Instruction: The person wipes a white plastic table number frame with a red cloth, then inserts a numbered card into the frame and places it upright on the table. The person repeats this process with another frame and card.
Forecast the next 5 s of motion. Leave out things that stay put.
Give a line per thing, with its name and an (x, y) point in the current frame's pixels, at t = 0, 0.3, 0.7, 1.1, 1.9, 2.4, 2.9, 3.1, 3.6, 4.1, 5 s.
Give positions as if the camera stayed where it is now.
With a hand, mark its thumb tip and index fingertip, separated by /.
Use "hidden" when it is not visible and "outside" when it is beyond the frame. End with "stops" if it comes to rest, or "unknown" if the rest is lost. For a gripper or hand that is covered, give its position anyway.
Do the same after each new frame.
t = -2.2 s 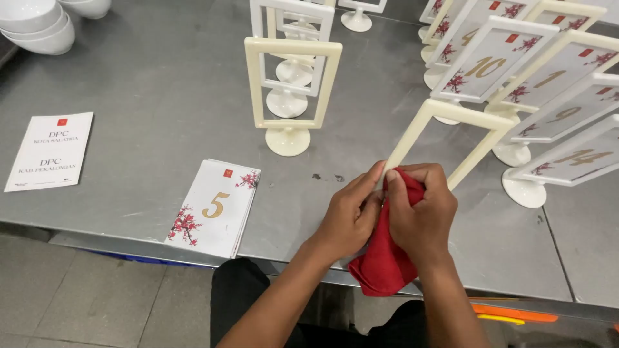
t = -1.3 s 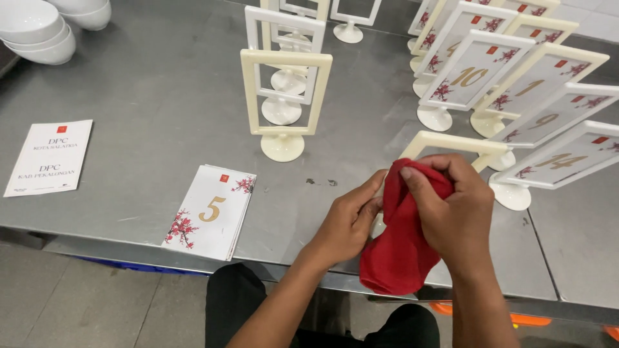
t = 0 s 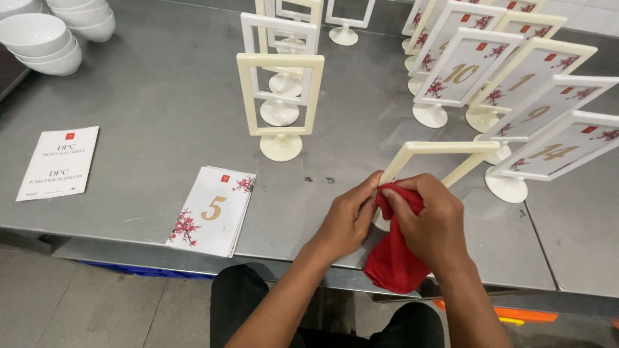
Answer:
cream plastic table number frame: (428, 174) (427, 175) (426, 174) (428, 175) (423, 183) (446, 178) (462, 156) (465, 156) (471, 154) (467, 161) (457, 155)
red cloth: (395, 244) (391, 243) (391, 228) (394, 226) (399, 236) (497, 215) (439, 194) (437, 205) (448, 196) (451, 200) (432, 210)
left hand: (375, 201)/(382, 170) (375, 202)/(383, 171) (378, 203)/(387, 169) (381, 204)/(388, 171) (385, 219)/(387, 176) (451, 153)/(457, 110) (449, 153)/(466, 127) (449, 149)/(465, 127) (457, 151)/(467, 123) (459, 153)/(467, 124) (458, 157)/(462, 124)
right hand: (384, 191)/(395, 187) (385, 190)/(396, 190) (394, 179)/(407, 181) (402, 174)/(418, 175) (405, 193)/(419, 193) (562, 197)/(600, 188) (443, 174)/(448, 156) (426, 191)/(423, 180) (456, 166)/(457, 151) (480, 155)/(484, 144) (438, 149)/(455, 157)

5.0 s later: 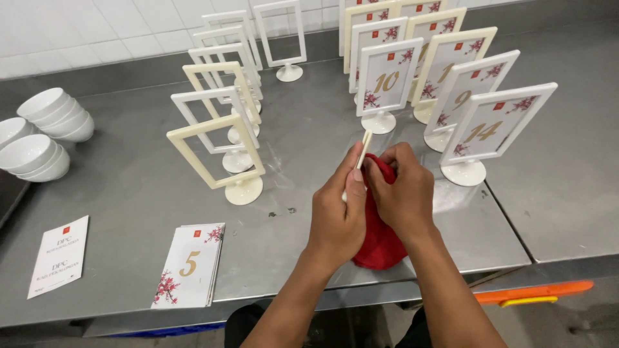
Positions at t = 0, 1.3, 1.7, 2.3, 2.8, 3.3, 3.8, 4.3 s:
cream plastic table number frame: (357, 172) (358, 171) (346, 186) (341, 175) (344, 174) (346, 171) stops
red cloth: (375, 220) (372, 240) (403, 254) (372, 250) (390, 238) (365, 261) (339, 258) (337, 254)
left hand: (355, 175)/(357, 143) (361, 166)/(360, 136) (347, 175)/(330, 134) (341, 206)/(347, 186) (340, 207)/(338, 187) (340, 218)/(344, 189) (349, 220)/(352, 197) (338, 224)/(345, 197)
right hand: (365, 163)/(382, 166) (365, 183)/(375, 184) (409, 213)/(410, 211) (353, 232)/(348, 212) (405, 198)/(400, 179) (361, 238)/(343, 218) (344, 233)/(331, 210) (351, 225)/(336, 199)

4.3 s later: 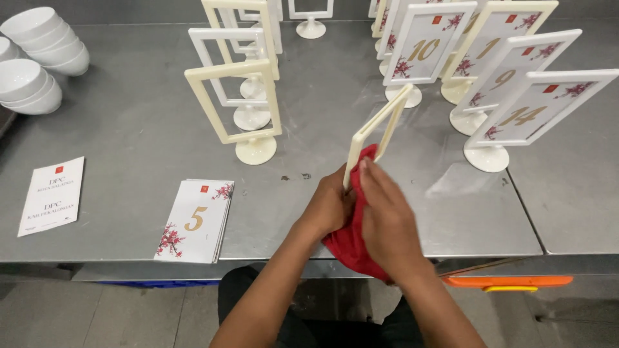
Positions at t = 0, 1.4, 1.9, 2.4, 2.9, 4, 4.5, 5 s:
cream plastic table number frame: (374, 137) (369, 138) (357, 113) (359, 110) (359, 111) (360, 111) (362, 111) (357, 112)
red cloth: (355, 224) (427, 228) (426, 193) (413, 170) (407, 156) (405, 173) (418, 162) (410, 164)
left hand: (355, 194)/(365, 168) (368, 190)/(362, 151) (340, 152)/(344, 132) (336, 152)/(342, 138) (339, 149)/(343, 146) (339, 146)/(345, 148) (337, 152)/(345, 147) (335, 150)/(338, 141)
right hand: (372, 196)/(362, 167) (446, 199)/(452, 192) (393, 182)/(391, 165) (365, 175)/(359, 156) (364, 159)/(361, 154) (352, 179)/(354, 175) (376, 164)/(372, 156) (369, 176)/(359, 168)

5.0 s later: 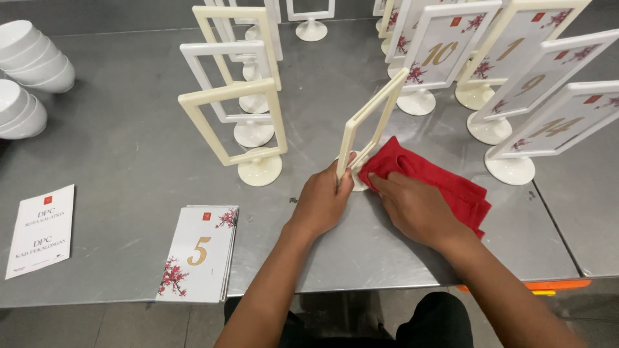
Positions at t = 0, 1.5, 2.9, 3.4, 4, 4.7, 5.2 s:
red cloth: (427, 182) (428, 165) (402, 159) (393, 159) (395, 159) (365, 199) (414, 191)
left hand: (346, 172)/(348, 158) (361, 171)/(350, 151) (393, 108)/(406, 70) (379, 106)/(397, 69) (393, 110)/(410, 71) (391, 95)/(392, 64) (394, 97)/(401, 67)
right hand: (383, 195)/(371, 185) (440, 125)/(430, 122) (413, 101)/(422, 71) (387, 127)/(384, 98) (388, 124)/(389, 94) (353, 179)/(338, 164) (441, 137)/(451, 107)

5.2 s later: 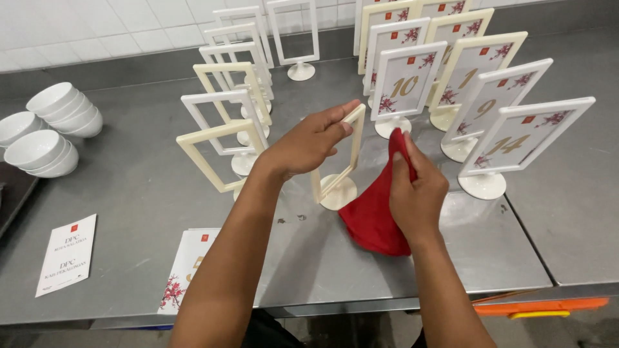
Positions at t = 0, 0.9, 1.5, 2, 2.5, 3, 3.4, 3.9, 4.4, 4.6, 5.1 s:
red cloth: (381, 206) (363, 240) (423, 227) (416, 255) (424, 244) (467, 232) (410, 221) (394, 252) (540, 254) (451, 191) (386, 260)
clear plastic sheet: hidden hidden hidden (198, 267) (178, 269) (313, 268) (379, 236) (388, 220) (375, 227) (385, 233) (378, 218)
left hand: (347, 127)/(357, 101) (346, 125)/(360, 101) (345, 149)/(349, 121) (201, 263)/(170, 261) (185, 253)/(157, 262) (323, 269)/(326, 212) (365, 196)/(412, 193) (343, 196)/(379, 186) (341, 195)/(389, 188) (357, 197)/(407, 193) (338, 197)/(381, 187)
right hand: (400, 157)/(406, 132) (347, 205)/(340, 199) (421, 190)/(405, 171) (384, 243)/(388, 207) (417, 227)/(420, 240) (481, 227)/(483, 216) (391, 217)/(397, 180) (365, 276)/(359, 236) (572, 258)/(581, 232) (442, 208)/(448, 169) (358, 288)/(352, 250)

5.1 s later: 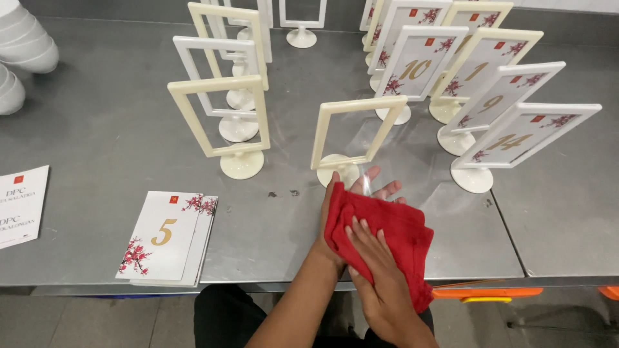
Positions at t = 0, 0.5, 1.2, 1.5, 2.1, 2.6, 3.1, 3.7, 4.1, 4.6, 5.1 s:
red cloth: (382, 240) (395, 199) (391, 219) (404, 222) (390, 235) (407, 230) (410, 201) (417, 199) (447, 206) (432, 207) (420, 191)
clear plastic sheet: (372, 198) (377, 196) (384, 193) hidden hidden hidden hidden hidden (421, 227) (395, 206) hidden
left hand: (335, 173)/(378, 168) (358, 184)/(400, 182) (359, 192)/(388, 190) (362, 194)/(389, 194) (368, 190)/(401, 189) (354, 190)/(387, 195) (366, 189)/(407, 187) (374, 193)/(411, 187) (417, 205)/(405, 190) (375, 174)/(399, 164) (371, 181)/(399, 171)
right hand: (351, 266)/(347, 227) (357, 214)/(358, 177) (358, 231)/(358, 195) (370, 231)/(373, 196) (357, 255)/(358, 218) (369, 244)/(375, 209) (386, 204)/(393, 172) (383, 209)/(389, 172) (450, 231)/(431, 214) (427, 245)/(421, 221) (394, 209)/(401, 176)

